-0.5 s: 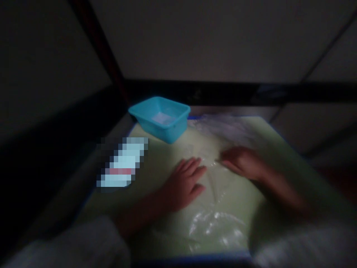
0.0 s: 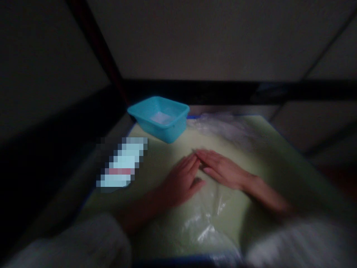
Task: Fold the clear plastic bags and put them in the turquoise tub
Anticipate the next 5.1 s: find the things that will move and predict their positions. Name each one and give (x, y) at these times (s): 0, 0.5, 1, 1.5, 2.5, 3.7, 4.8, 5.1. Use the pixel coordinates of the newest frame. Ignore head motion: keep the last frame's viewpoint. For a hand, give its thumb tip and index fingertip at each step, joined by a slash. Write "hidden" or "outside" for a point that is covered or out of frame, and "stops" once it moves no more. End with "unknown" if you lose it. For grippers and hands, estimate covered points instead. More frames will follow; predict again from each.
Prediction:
clear plastic bag: (202, 195) (199, 194) (200, 193) (203, 188) (200, 180) (201, 178) stops
left hand: (206, 183)/(204, 161) (208, 189)/(206, 164) (202, 181)/(203, 158) (185, 168)/(190, 152) (185, 170)/(186, 149) (186, 171)/(188, 154) (206, 190)/(198, 163) (189, 171)/(185, 153)
right hand: (203, 173)/(194, 155) (204, 170)/(202, 148) (205, 171)/(205, 149) (214, 162)/(211, 145) (227, 189)/(217, 150) (213, 185)/(210, 153) (203, 227)/(199, 166) (203, 228)/(199, 168)

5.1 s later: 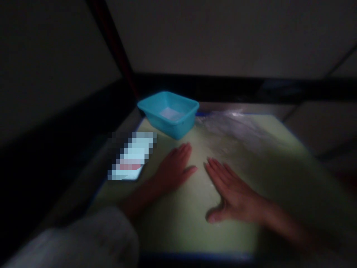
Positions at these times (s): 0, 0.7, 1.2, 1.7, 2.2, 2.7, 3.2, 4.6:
clear plastic bag: (210, 176) (213, 179) (214, 179) (215, 178) (211, 181) (215, 188) (216, 188) (213, 190)
left hand: (196, 168)/(193, 150) (200, 172)/(200, 150) (203, 178)/(206, 159) (206, 195)/(212, 167) (187, 156)/(190, 147) (213, 207)/(221, 184) (207, 194)/(215, 179) (205, 185)/(209, 180)
right hand: (209, 226)/(206, 167) (220, 163)/(218, 145) (220, 157)/(218, 147) (220, 160)/(218, 152) (224, 161)/(220, 154) (228, 156)/(223, 150) (230, 153)/(226, 145) (223, 173)/(212, 165)

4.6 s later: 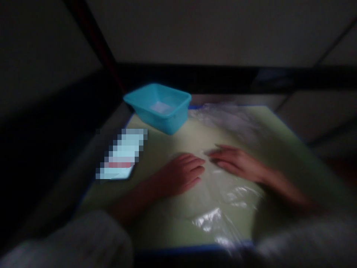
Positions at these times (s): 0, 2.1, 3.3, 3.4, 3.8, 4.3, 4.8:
clear plastic bag: (209, 183) (213, 176) (208, 178) (209, 178) (212, 179) stops
left hand: (200, 179)/(204, 173) (187, 157)/(179, 132) (199, 169)/(199, 150) (195, 166)/(195, 149) (203, 193)/(217, 171) (196, 167)/(199, 161) (188, 169)/(205, 153)
right hand: (218, 165)/(207, 159) (234, 138)/(238, 127) (208, 172)/(210, 147) (209, 172)/(210, 146) (214, 170)/(211, 148) (217, 156)/(211, 143) (216, 180)/(202, 155)

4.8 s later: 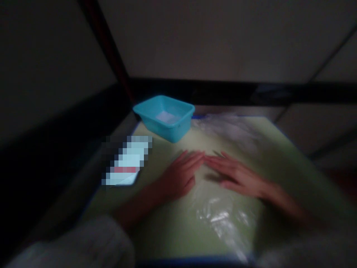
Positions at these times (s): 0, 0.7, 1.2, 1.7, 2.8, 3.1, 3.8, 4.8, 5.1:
clear plastic bag: (214, 190) (214, 190) (216, 190) (210, 191) (204, 182) stops
left hand: (191, 178)/(207, 161) (195, 177)/(204, 160) (199, 190)/(209, 191) (212, 223)/(227, 206) (182, 157)/(185, 147) (194, 169)/(200, 159) (209, 205)/(224, 201) (202, 182)/(208, 170) (200, 180)/(206, 168)
right hand: (219, 189)/(205, 164) (225, 198)/(210, 165) (228, 171)/(216, 161) (217, 176)/(204, 160) (236, 161)/(223, 149) (235, 157)/(227, 154) (233, 153)/(233, 156) (221, 158)/(224, 162) (223, 157)/(223, 163)

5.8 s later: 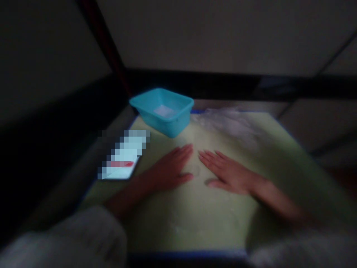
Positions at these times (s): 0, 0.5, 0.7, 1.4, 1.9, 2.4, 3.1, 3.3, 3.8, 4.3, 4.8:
clear plastic bag: (202, 179) (202, 180) (202, 180) (202, 180) (200, 179) (199, 181) (199, 179) (201, 175) (205, 160) (206, 154) (204, 155)
left hand: (192, 178)/(193, 152) (192, 156)/(204, 164) (195, 159)/(204, 164) (203, 164)/(213, 171) (187, 148)/(203, 165) (190, 153)/(205, 168) (191, 158)/(203, 170) (190, 157)/(203, 170) (188, 146)/(202, 171) (194, 160)/(202, 157) (188, 149)/(199, 158)
right hand: (208, 189)/(199, 159) (225, 168)/(210, 142) (217, 170)/(205, 146) (223, 160)/(215, 147) (222, 256)/(222, 240) (219, 247)/(219, 240) (227, 235)/(221, 236) (228, 215)/(222, 218) (221, 151)/(220, 149) (231, 144)/(230, 141) (224, 156)/(226, 150)

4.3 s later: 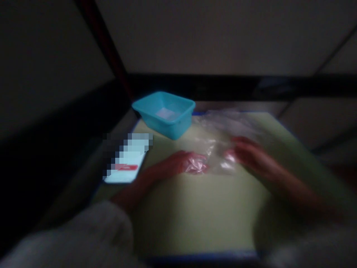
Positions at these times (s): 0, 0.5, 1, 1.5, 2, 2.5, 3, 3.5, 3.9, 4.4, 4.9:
left hand: (197, 162)/(205, 159) (191, 151)/(202, 159) (189, 150)/(194, 153) (188, 154)/(180, 135) (189, 170)/(185, 139) (189, 176)/(188, 137) (185, 151)/(180, 139) (182, 150)/(180, 136) (181, 148)/(179, 135) stops
right hand: (234, 145)/(232, 142) (227, 157)/(229, 150) (225, 158)/(227, 152) (228, 159)/(229, 150) (228, 158)/(229, 148) (228, 159)/(229, 151) (230, 156)/(228, 151) (231, 157)/(223, 143) stops

